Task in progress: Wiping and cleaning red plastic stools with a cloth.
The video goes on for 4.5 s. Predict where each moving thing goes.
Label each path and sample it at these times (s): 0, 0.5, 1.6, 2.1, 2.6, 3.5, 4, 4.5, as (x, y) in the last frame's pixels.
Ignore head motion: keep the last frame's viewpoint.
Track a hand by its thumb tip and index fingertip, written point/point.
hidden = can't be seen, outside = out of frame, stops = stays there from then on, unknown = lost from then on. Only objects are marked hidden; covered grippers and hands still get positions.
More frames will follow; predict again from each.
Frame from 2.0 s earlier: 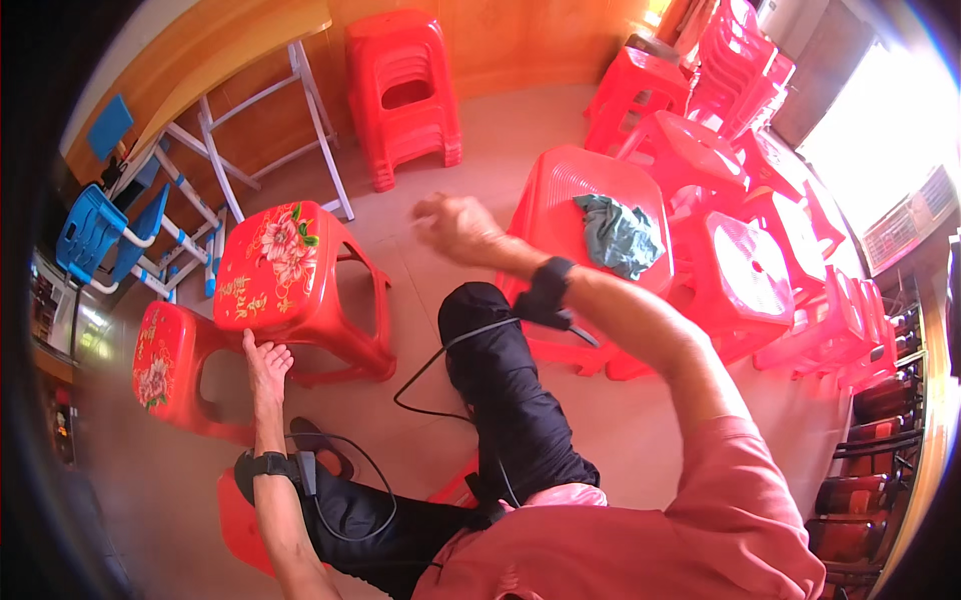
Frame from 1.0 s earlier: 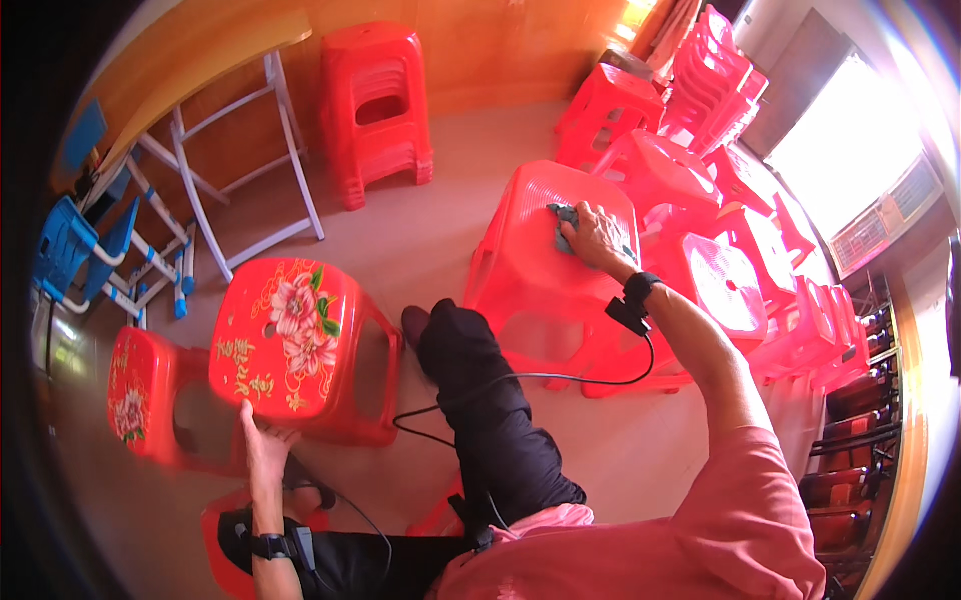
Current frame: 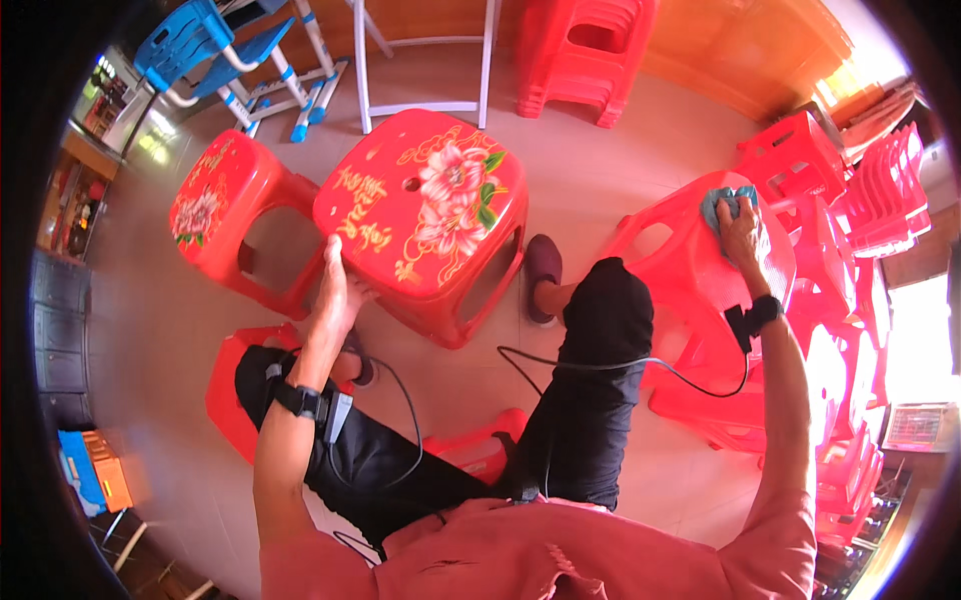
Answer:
blue-green cleaning cloth: (728, 213) (523, 151) (459, 163) (359, 177) (413, 260) (481, 269) (533, 229) (450, 321)
left hand: (330, 235)/(361, 241) (348, 236)/(381, 242) (365, 254)/(396, 255) (378, 259)/(400, 260) (353, 248)/(387, 248) (348, 236)/(371, 243) (354, 233)/(379, 243) (343, 234)/(362, 248)
right hand: (718, 203)/(734, 199) (529, 138)/(541, 133) (467, 160)/(474, 134) (342, 174)/(355, 152) (431, 296)/(411, 260) (487, 258)/(508, 248) (547, 189)/(547, 193) (449, 318)/(466, 301)

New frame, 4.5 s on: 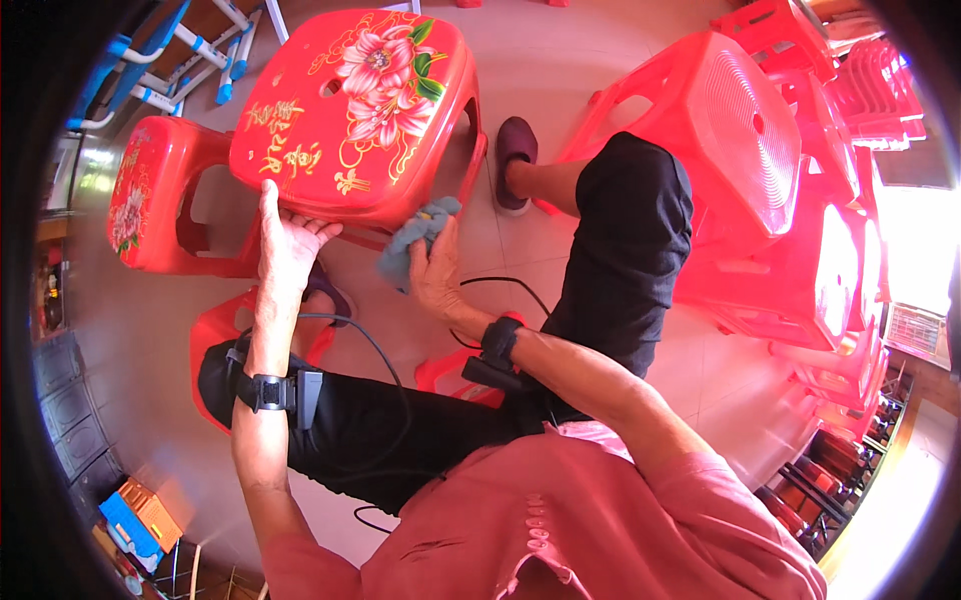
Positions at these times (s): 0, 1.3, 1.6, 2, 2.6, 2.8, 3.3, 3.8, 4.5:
red plastic stool with floral seat: (354, 115) (337, 108) (337, 108) (327, 112) (334, 121) (347, 110) (339, 118) (344, 118) (337, 111)
blue-green cleaning cloth: (414, 240) (321, 199) (338, 169) (357, 171) (249, 149) (267, 163) (350, 209) (282, 182) (430, 252)
left hand: (265, 176)/(298, 184) (237, 200)/(254, 198) (351, 211)/(300, 182) (381, 217)/(330, 189) (239, 165)/(221, 158) (266, 179)/(259, 175) (356, 219)/(345, 205) (272, 183)/(263, 181) (443, 254)/(433, 259)
right hand: (414, 236)/(430, 212) (307, 189)/(323, 134) (365, 76)/(364, 79) (369, 78)/(376, 79) (375, 79)/(380, 76) (381, 71)/(388, 70) (375, 76)/(383, 74) (377, 73)/(384, 72) (361, 75)/(372, 73)

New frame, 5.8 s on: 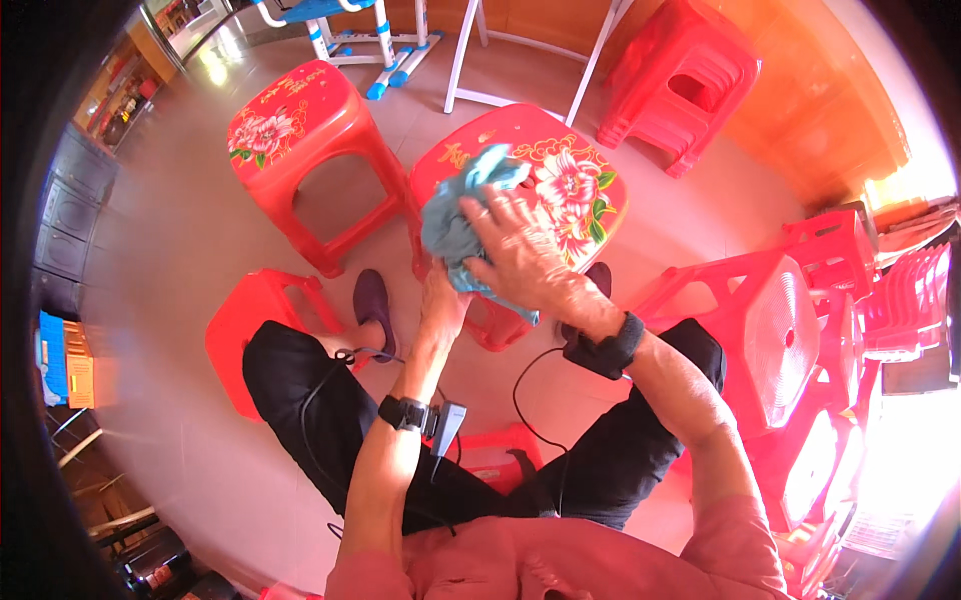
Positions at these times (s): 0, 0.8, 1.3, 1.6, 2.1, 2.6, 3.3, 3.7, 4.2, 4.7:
red plastic stool with floral seat: (518, 192) (511, 201) (471, 221) (453, 220) (475, 223) (462, 225) (445, 215) (443, 211) (445, 218) (453, 213)
blue-green cleaning cloth: (466, 217) (591, 184) (547, 248) (524, 305) (520, 327) (522, 311) (503, 297) (510, 272) (534, 200) (516, 187)
left hand: (467, 251)/(462, 232) (422, 216)/(441, 209) (449, 175)/(424, 147) (479, 198)/(460, 157) (506, 203)/(490, 160) (486, 200)/(471, 159) (445, 202)/(446, 164) (445, 204)/(445, 164) (447, 225)/(450, 176) (454, 240)/(455, 184)
right hand: (480, 245)/(474, 193) (607, 191)/(628, 172) (557, 263)/(584, 246) (507, 319)/(544, 296) (521, 318)/(526, 326) (523, 319)/(537, 308) (506, 308)/(512, 297) (511, 291)/(521, 271) (533, 225)/(548, 201) (522, 194)/(523, 191)

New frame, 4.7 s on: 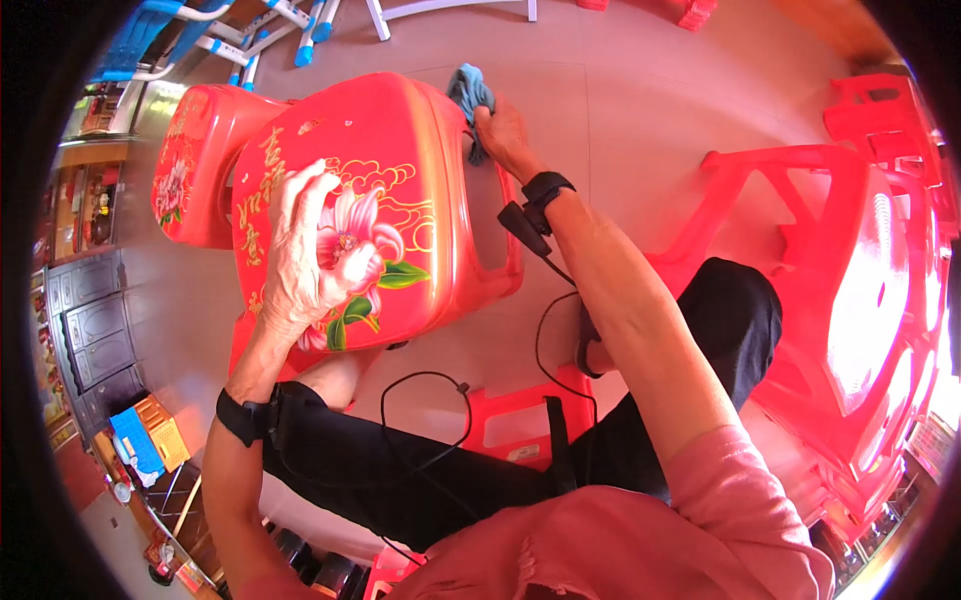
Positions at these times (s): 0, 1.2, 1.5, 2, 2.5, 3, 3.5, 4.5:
red plastic stool with floral seat: (345, 213) (345, 225) (352, 218) (348, 221) (341, 233) (346, 212) (330, 222) (324, 209)
blue-green cleaning cloth: (470, 102) (546, 199) (509, 178) (526, 314) (505, 292) (436, 336) (467, 242) (473, 264)
left hand: (364, 245)/(331, 175) (335, 208)/(318, 168) (344, 199)/(328, 165) (354, 197)/(328, 163) (334, 197)/(300, 164) (347, 188)/(304, 148) (359, 178)/(322, 141) (353, 162)/(326, 121)
right hand: (479, 108)/(484, 101) (546, 207)/(558, 194) (507, 203)/(511, 176) (534, 303)/(543, 293) (506, 281)/(502, 281) (449, 329)/(453, 305) (506, 213)/(478, 219) (463, 296)/(479, 261)

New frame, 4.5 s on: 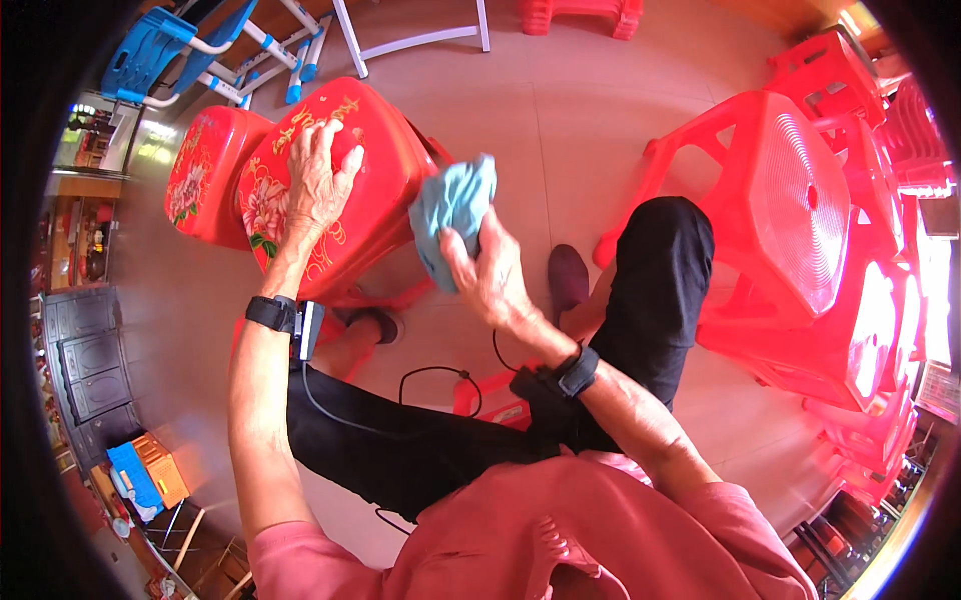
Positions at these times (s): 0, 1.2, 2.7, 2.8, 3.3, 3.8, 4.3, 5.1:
red plastic stool with floral seat: (333, 187) (335, 180) (352, 183) (345, 183) (340, 188) (338, 190) (355, 179) (359, 189)
blue-green cleaning cloth: (451, 213) (392, 80) (500, 232) (493, 220) (424, 196) (490, 209) (468, 215) (494, 166)
left hand: (357, 150)/(337, 120) (361, 152)/(343, 123) (356, 148)/(341, 122) (350, 147)/(334, 122) (353, 146)/(334, 124) (348, 145)/(322, 123) (368, 159)/(358, 121) (384, 179)/(368, 133)
right hand: (444, 236)/(455, 213) (386, 99)/(411, 92) (497, 238)/(494, 233) (490, 231)/(483, 222) (439, 228)/(444, 194) (480, 218)/(492, 204) (468, 234)/(467, 226) (481, 190)/(496, 181)

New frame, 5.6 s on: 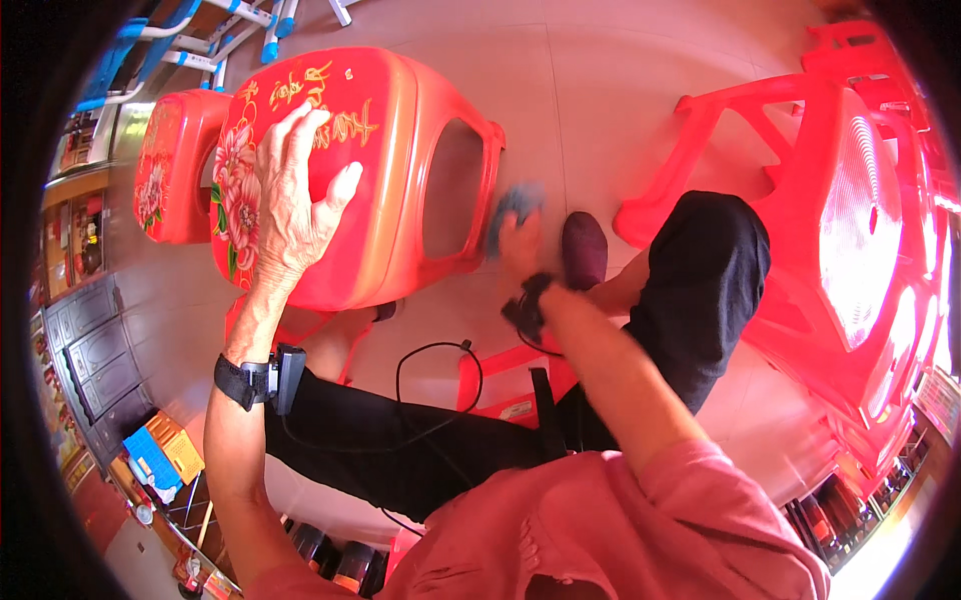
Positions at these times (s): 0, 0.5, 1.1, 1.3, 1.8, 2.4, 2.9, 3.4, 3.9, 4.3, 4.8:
red plastic stool with floral seat: (324, 177) (292, 206) (329, 167) (287, 198) (300, 194) (298, 184) (295, 193) (332, 150) (344, 110) (335, 125) (335, 113)
blue-green cleaning cloth: (515, 211) (473, 188) (512, 118) (456, 113) (380, 38) (386, 279) (345, 280) (334, 68) (265, 190) (439, 22) (241, 107)
left hand: (324, 178)/(299, 127) (310, 193)/(279, 144) (347, 169)/(314, 120) (324, 182)/(291, 137) (336, 163)/(305, 122) (331, 146)/(293, 122) (237, 214)/(207, 210) (251, 227)/(252, 211) (296, 194)/(277, 185) (279, 212)/(270, 192) (288, 214)/(283, 191)
right hand: (488, 219)/(502, 201) (458, 217)/(475, 192) (486, 130)/(490, 129) (454, 125)/(452, 120) (394, 77)/(404, 49) (400, 312)/(393, 280) (372, 283)/(344, 233) (326, 90)/(343, 56) (307, 198)/(287, 175) (430, 21)/outside (246, 132)/(251, 99)

